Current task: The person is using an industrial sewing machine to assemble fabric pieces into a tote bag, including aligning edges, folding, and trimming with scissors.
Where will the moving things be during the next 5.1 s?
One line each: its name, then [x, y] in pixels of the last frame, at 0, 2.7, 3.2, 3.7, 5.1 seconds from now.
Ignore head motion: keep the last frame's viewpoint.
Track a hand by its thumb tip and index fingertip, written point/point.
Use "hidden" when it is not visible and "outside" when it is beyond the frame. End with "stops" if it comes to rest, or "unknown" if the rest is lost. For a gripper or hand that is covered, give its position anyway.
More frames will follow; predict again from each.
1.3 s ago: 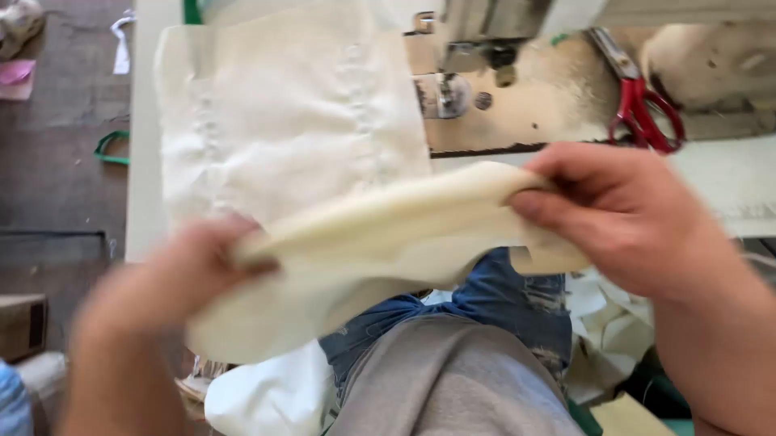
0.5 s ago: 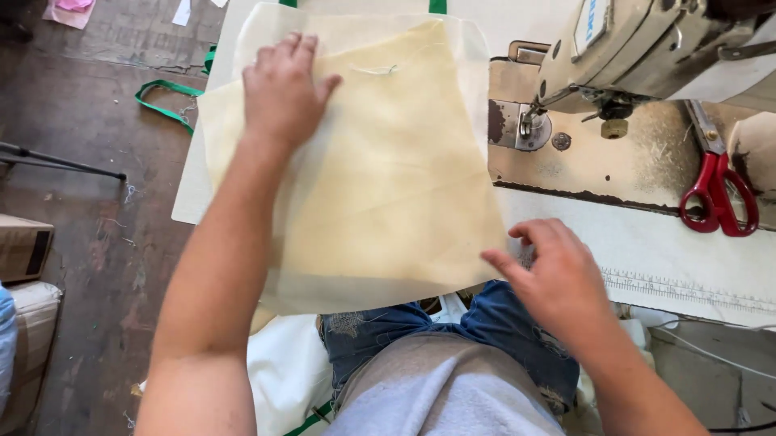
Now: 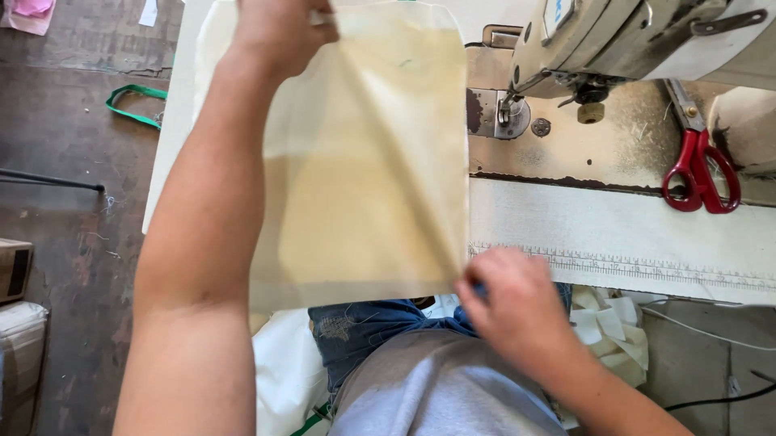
pale yellow fabric sheet: [358, 163] [324, 136] [325, 135] [325, 152] [330, 154]
right hand: [457, 284]/[473, 286] [451, 230]/[451, 229] [451, 240]/[454, 247] [493, 235]/[476, 221] [469, 250]/[448, 242]

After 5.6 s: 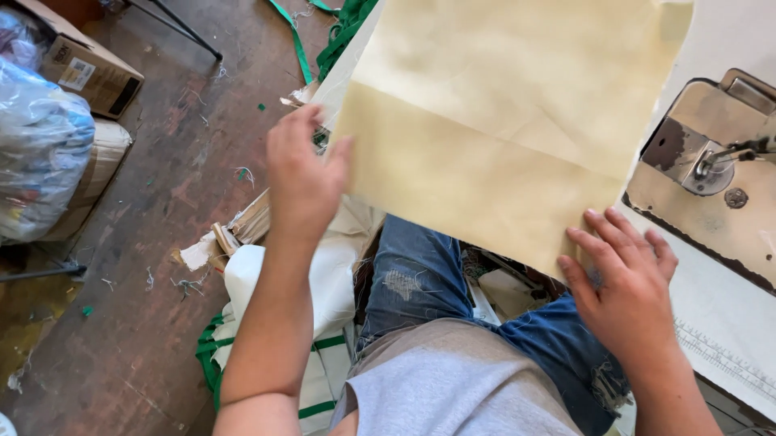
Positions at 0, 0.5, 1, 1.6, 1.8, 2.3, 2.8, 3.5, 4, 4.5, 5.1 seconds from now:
pale yellow fabric sheet: [503, 109] [519, 114] [517, 98] [511, 121] [490, 138] [479, 134] [485, 125] [485, 122] [511, 126] [524, 124] [516, 121]
left hand: [358, 142]/[337, 110] [470, 10]/outside outside/[325, 20] [343, 156]/[335, 157] [341, 154]/[330, 156] [345, 154]/[326, 158] [343, 142]/[335, 153] [346, 145]/[337, 150] [348, 143]/[342, 127] [433, 125]/[413, 77] [388, 105]/[387, 44]
right hand: [566, 258]/[573, 235] [569, 267]/[578, 244] [574, 261]/[583, 240] [606, 253]/[579, 242] [621, 254]/[588, 239] [609, 284]/[594, 272] [608, 278]/[602, 264] [585, 215]/[612, 166] [577, 224]/[605, 176] [575, 224]/[605, 177] [576, 200]/[605, 155]

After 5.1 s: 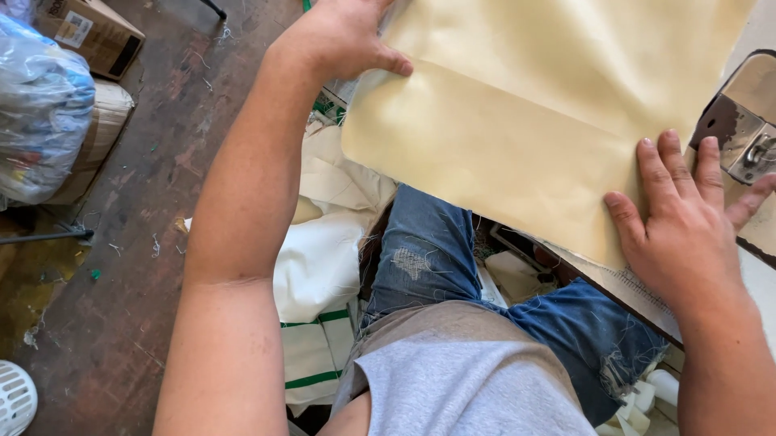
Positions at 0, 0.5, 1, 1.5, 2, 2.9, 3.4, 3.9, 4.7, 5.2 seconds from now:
pale yellow fabric sheet: [546, 97] [570, 130] [498, 90] [515, 81] [554, 59] [595, 154] [572, 140] stops
white hemmed pocket piece: hidden hidden hidden hidden hidden hidden hidden hidden [334, 162] [448, 226]
left hand: [406, 73]/[408, 3] [571, 132]/[599, 81] [614, 199]/[654, 135] [659, 168]/[696, 115] [713, 149]/[757, 104] unknown
right hand: [611, 189]/[646, 140] [618, 190]/[652, 137] [688, 230]/[684, 208] [663, 257]/[637, 245] [669, 279]/[653, 260] [691, 263]/[678, 250] unknown

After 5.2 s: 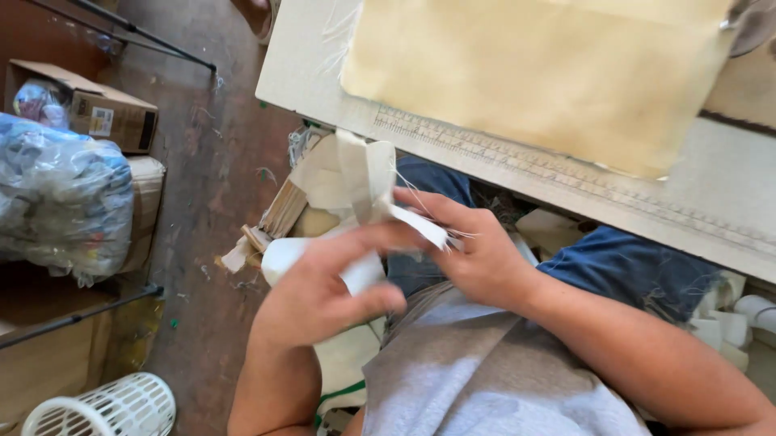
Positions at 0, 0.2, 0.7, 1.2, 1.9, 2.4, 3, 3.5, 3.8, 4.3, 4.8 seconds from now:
white hemmed pocket piece: [376, 194] [473, 226] [637, 213] [569, 296] [506, 136] outside outside [522, 31] [519, 39] stops
left hand: [395, 287]/[407, 234] [415, 219]/[402, 138] [558, 227]/[558, 214] [487, 275]/[467, 269] [639, 94]/[639, 68] outside outside [682, 7]/[656, 2] [675, 12]/[655, 6] [674, 17]/[654, 4] [669, 21]/[657, 3]
right hand: [423, 241]/[403, 198] [492, 231]/[481, 215] [774, 262]/[771, 250] [670, 327]/[669, 326] [653, 169]/[666, 147] [654, 121]/[701, 73] [666, 138]/[670, 135] [681, 156]/[685, 133] [670, 156]/[669, 156] [708, 160]/[667, 155] [695, 158]/[670, 150]

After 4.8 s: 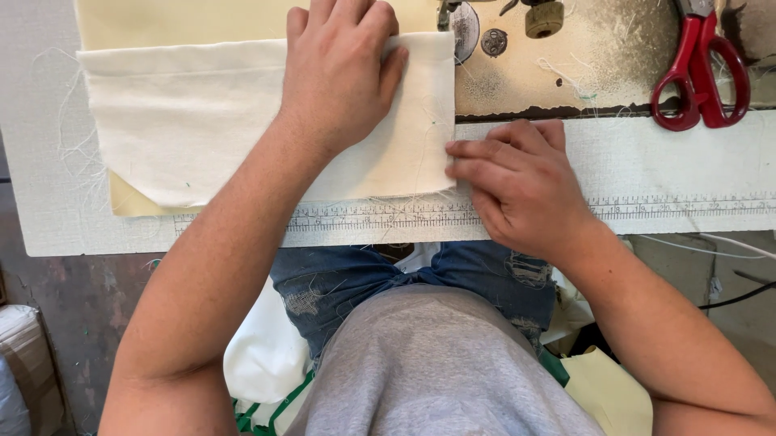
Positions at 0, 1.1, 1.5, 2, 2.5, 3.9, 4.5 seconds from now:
pale yellow fabric sheet: [236, 22] outside outside outside outside outside [119, 28]
white hemmed pocket piece: [267, 121] [263, 130] [265, 128] [267, 119] [260, 114] [253, 67] outside
left hand: [400, 53]/[379, 42] [435, 120]/[436, 53] [439, 138]/[439, 68] [439, 136]/[437, 52] [433, 124]/[427, 50] [437, 97]/[429, 11] [437, 5]/outside
right hand: [470, 171]/[449, 171] [441, 168]/[438, 144] [437, 184]/[439, 136] [450, 99]/[457, 51] [469, 64]/[452, 23] [463, 158]/[445, 134] [458, 88]/[446, 56]

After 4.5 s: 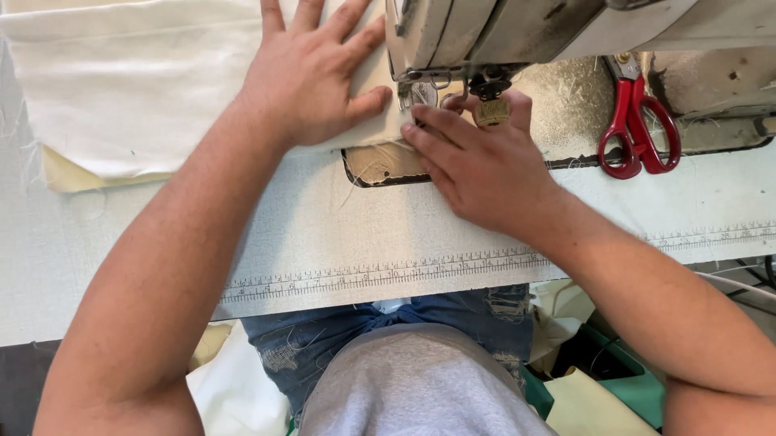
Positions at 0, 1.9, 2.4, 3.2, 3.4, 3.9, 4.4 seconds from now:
pale yellow fabric sheet: [67, 176] outside [4, 268] [22, 274] [10, 279] outside outside
white hemmed pocket piece: [206, 85] [162, 189] [237, 257] [250, 224] [251, 228] [217, 273] [220, 267]
red-handled scissors: [630, 94] [630, 94] [613, 99] [320, 312] [278, 255] [384, 255] [253, 208]
left hand: [394, 85]/[385, 17] outside [219, 154]/[154, 93] [231, 194]/[161, 145] [239, 197]/[162, 148] [232, 273]/[186, 189] [238, 270]/[172, 218]
right hand: [420, 158]/[406, 128] [571, 362]/[510, 316] [617, 143]/[645, 111] [363, 320]/[378, 345] [330, 250]/[349, 302] [440, 279]/[466, 279] [322, 230]/[363, 213]

